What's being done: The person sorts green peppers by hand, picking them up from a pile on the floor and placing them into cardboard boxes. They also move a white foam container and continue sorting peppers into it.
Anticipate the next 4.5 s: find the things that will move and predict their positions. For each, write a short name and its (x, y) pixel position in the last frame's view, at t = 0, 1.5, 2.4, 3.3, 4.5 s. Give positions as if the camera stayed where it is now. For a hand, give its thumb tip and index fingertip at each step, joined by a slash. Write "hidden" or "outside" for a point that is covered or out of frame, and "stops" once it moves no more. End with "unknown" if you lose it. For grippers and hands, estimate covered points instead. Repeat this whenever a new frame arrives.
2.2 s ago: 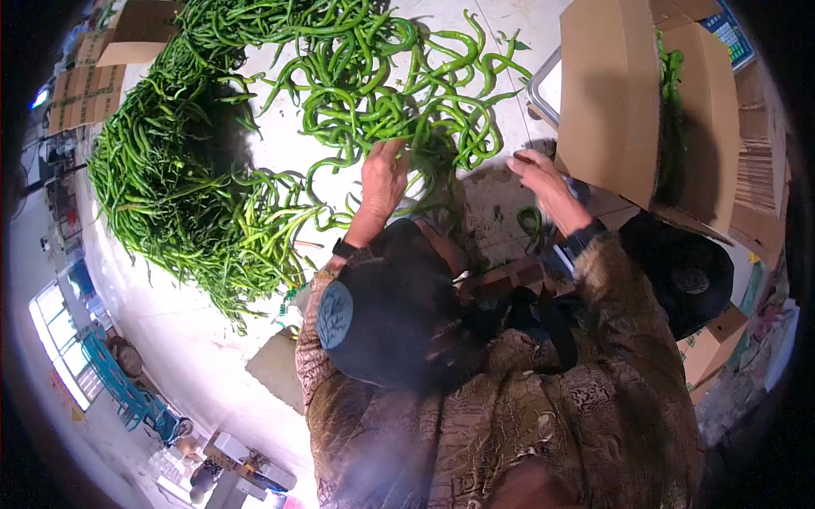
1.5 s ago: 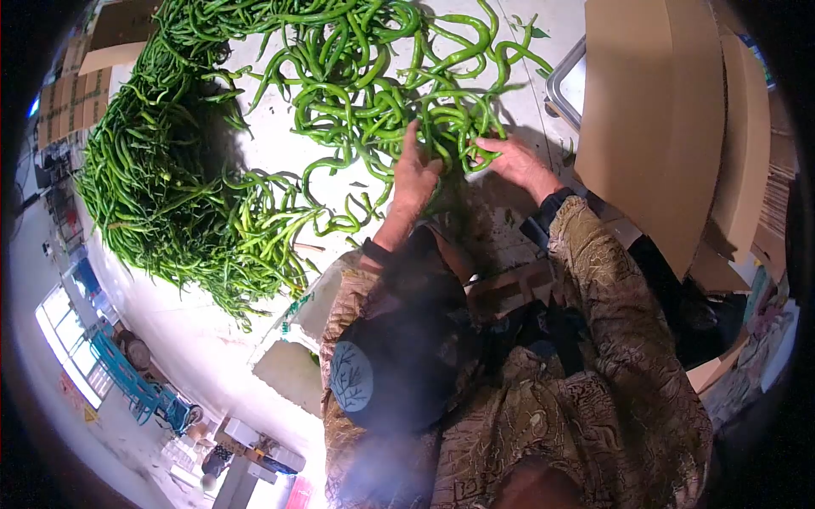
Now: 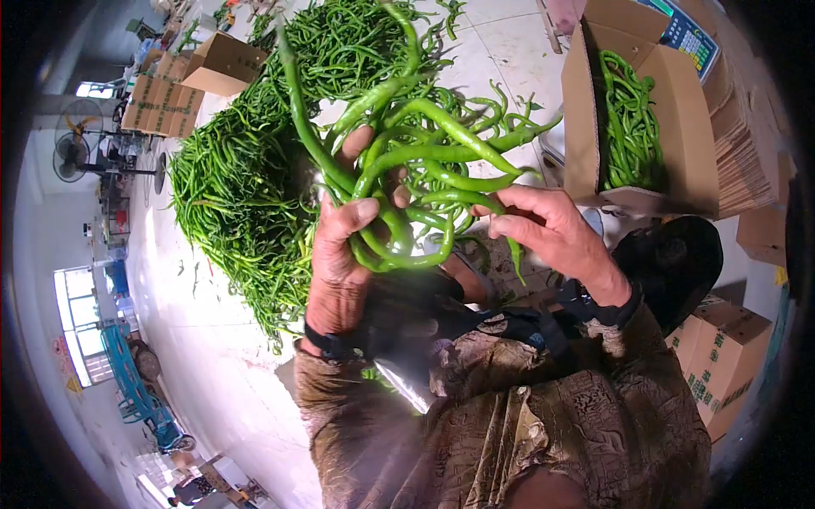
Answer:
bunch of long green peppers: (401, 172) (477, 220) (448, 212) (463, 187) (434, 194)
long green pepper: hidden (529, 175) (603, 147) (633, 110) hidden
slender green pepper: hidden (529, 215) (520, 211) (529, 223) (681, 102)
left hand: (373, 206)/(368, 130) (462, 247)/(470, 164) (444, 211)/(449, 167) (452, 204)/(450, 160) (429, 203)/(432, 150)
right hand: (492, 226)/(482, 211) (678, 82)/(667, 63) (619, 147)/(607, 130) (674, 90)/(673, 93) (678, 94)/(662, 78)

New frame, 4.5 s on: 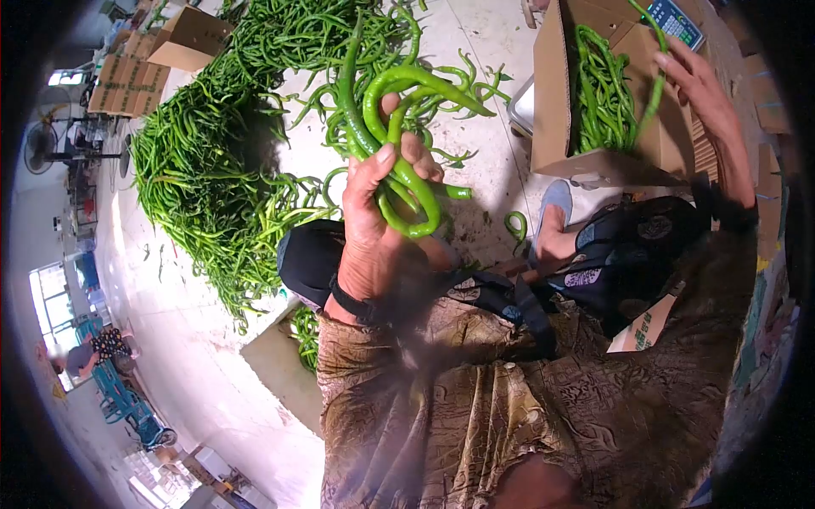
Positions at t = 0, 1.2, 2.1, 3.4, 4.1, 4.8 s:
bunch of long green peppers: (388, 140) (394, 144) (384, 144) (433, 104) (461, 92) (448, 70)
pair of curved green peppers: (401, 83) (487, 109) (595, 74) (598, 52) stops
left hand: (383, 151)/(390, 99) (381, 126)/(409, 125) (371, 129)/(393, 118) (449, 130)/(443, 92) (484, 120)/(473, 101) (437, 83)/(458, 66)
right hand: (657, 61)/(641, 47) (533, 92)/(505, 95) (648, 65)/(618, 55) (638, 63)/(635, 60) (607, 89)/(603, 74) (609, 64)/(602, 50)

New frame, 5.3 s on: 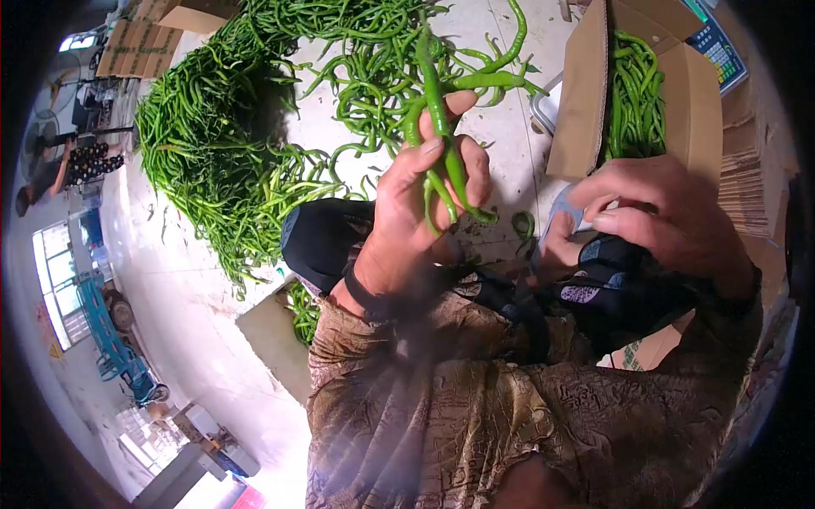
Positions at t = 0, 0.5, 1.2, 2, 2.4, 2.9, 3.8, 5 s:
bunch of long green peppers: (441, 134) (432, 153) (451, 167) (469, 164) (410, 162) (418, 160) (215, 333) hidden
pair of light green peppers: (494, 79) (483, 100) (529, 132) (557, 155) (524, 174) (515, 184) hidden hidden
left hand: (426, 133)/(465, 97) (439, 168)/(469, 122) (446, 161)/(482, 174) (474, 198)/(483, 188) (401, 204)/(426, 192) (399, 197)/(427, 177) (213, 352)/(226, 339) (403, 156)/(413, 142)
right hand: (610, 223)/(589, 200) (525, 186)/(519, 167) (486, 142)/(465, 123) (510, 172)/(508, 148) (540, 203)/(559, 198) (558, 237)/(558, 216) (461, 370)/(444, 364) (489, 132)/(487, 134)

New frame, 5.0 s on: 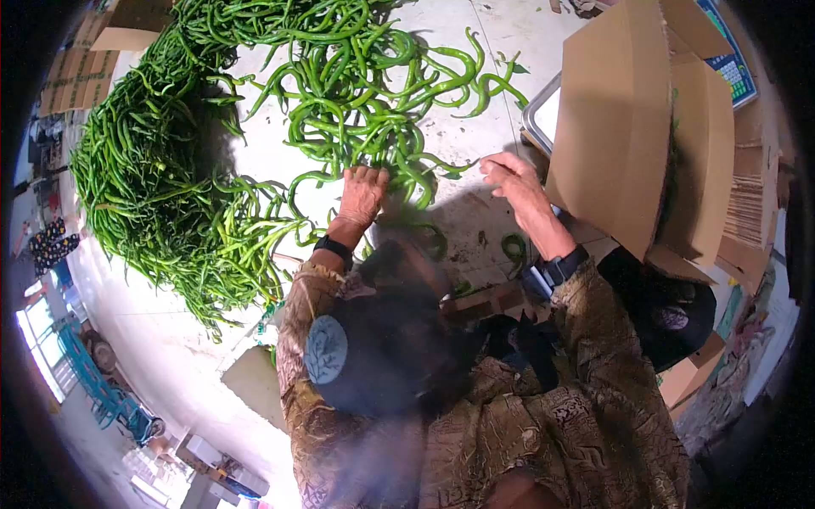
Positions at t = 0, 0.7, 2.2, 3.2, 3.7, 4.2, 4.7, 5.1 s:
large bunch of green peppers: (376, 134) (361, 100) (355, 99) (237, 108) (386, 341) (442, 325) (457, 311) (456, 313)
hook-shaped green pepper: hidden hidden hidden hidden (590, 170) (747, 186) hidden hidden
curled green pepper: hidden hidden hidden hidden (477, 364) (499, 331) (518, 330) (490, 360)
left hand: (375, 187)/(385, 168) (338, 94)/(339, 82) (366, 131)/(363, 116) (211, 239)/(234, 141) (346, 439)/(384, 317) (409, 381)/(436, 302) (421, 370)/(457, 294) (459, 357)/(476, 282)
right hand: (487, 165)/(482, 165) (458, 85)/(492, 80) (454, 86)/(455, 72) (393, 390)/(302, 391) (635, 205)/(601, 154) (736, 237)/(696, 203) (748, 310)/(753, 266) (532, 370)/(520, 368)

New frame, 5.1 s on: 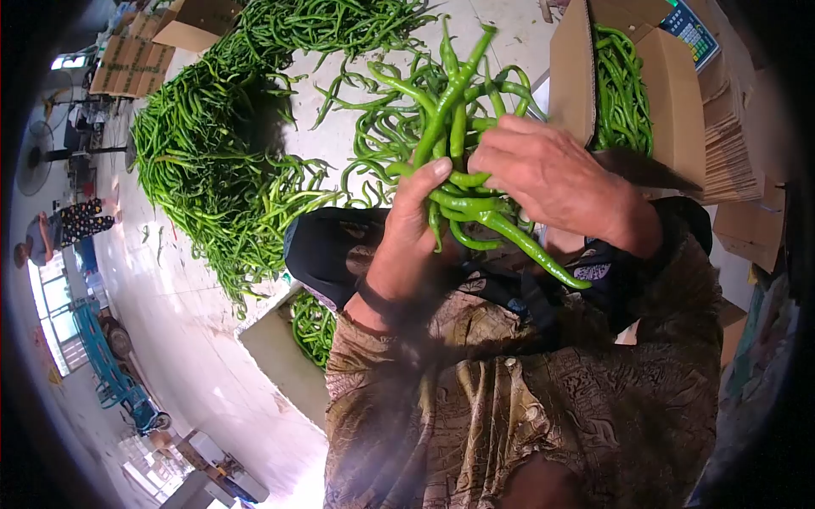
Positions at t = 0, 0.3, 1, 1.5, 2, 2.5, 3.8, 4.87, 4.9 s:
large bunch of green peppers: (448, 165) (468, 169) (467, 164) (468, 162) (470, 154) (511, 162) (470, 145) (444, 151) (446, 151)
curled green pepper: (469, 176) (552, 27) hidden hidden hidden hidden hidden hidden hidden
thick curved green pepper: hidden (466, 220) (471, 191) (480, 181) (629, 67) (626, 64) hidden hidden hidden
handful of arched green peppers: hidden hidden hidden hidden hidden hidden (506, 185) (543, 109) (543, 109)
left hand: (444, 163)/(456, 133) (448, 171)/(465, 157) (445, 151)/(462, 143) (438, 167)/(465, 133) (459, 159)/(452, 121) (495, 181)/(491, 128) (473, 152)/(460, 112) (445, 146)/(445, 126) (448, 148)/(447, 126)
right hand: (501, 179)/(487, 167) (592, 64)/(564, 53) (617, 160)/(608, 138) (495, 197)/(491, 185) (665, 111)/(647, 105) (662, 130)/(627, 110) (507, 226)/(512, 196) (555, 142)/(528, 127) (553, 145)/(523, 130)

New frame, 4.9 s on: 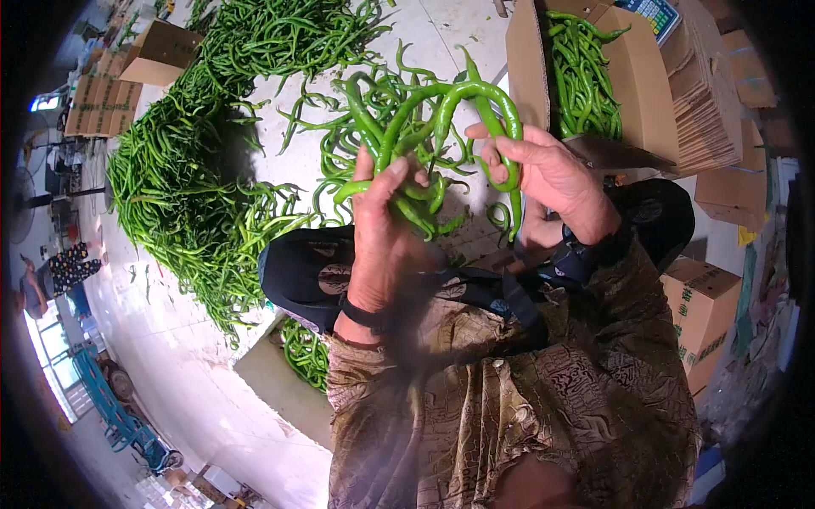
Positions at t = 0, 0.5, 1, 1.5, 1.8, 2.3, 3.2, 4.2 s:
large bunch of green peppers: (397, 165) (377, 151) (398, 146) (401, 155) (403, 159) (397, 161) (384, 160) (359, 157)
handful of arched green peppers: (490, 108) (612, 43) (579, 96) (590, 108) hidden hidden hidden hidden
handful of curly green peppers: hidden hidden hidden (437, 96) (455, 115) (466, 105) (504, 145) (453, 244)
left hand: (397, 162)/(396, 140) (375, 156)/(370, 147) (389, 155)/(388, 143) (367, 169)/(386, 137) (402, 164)/(415, 141) (380, 148)/(413, 136) (386, 152)/(398, 140) (375, 150)/(381, 140)
right hand: (505, 143)/(474, 132) (646, 86)/(576, 56) (603, 135)/(587, 113) (511, 211)/(494, 187) (445, 126)/(433, 125) (456, 89)/(440, 95) (506, 99)/(492, 89) (422, 215)/(406, 197)

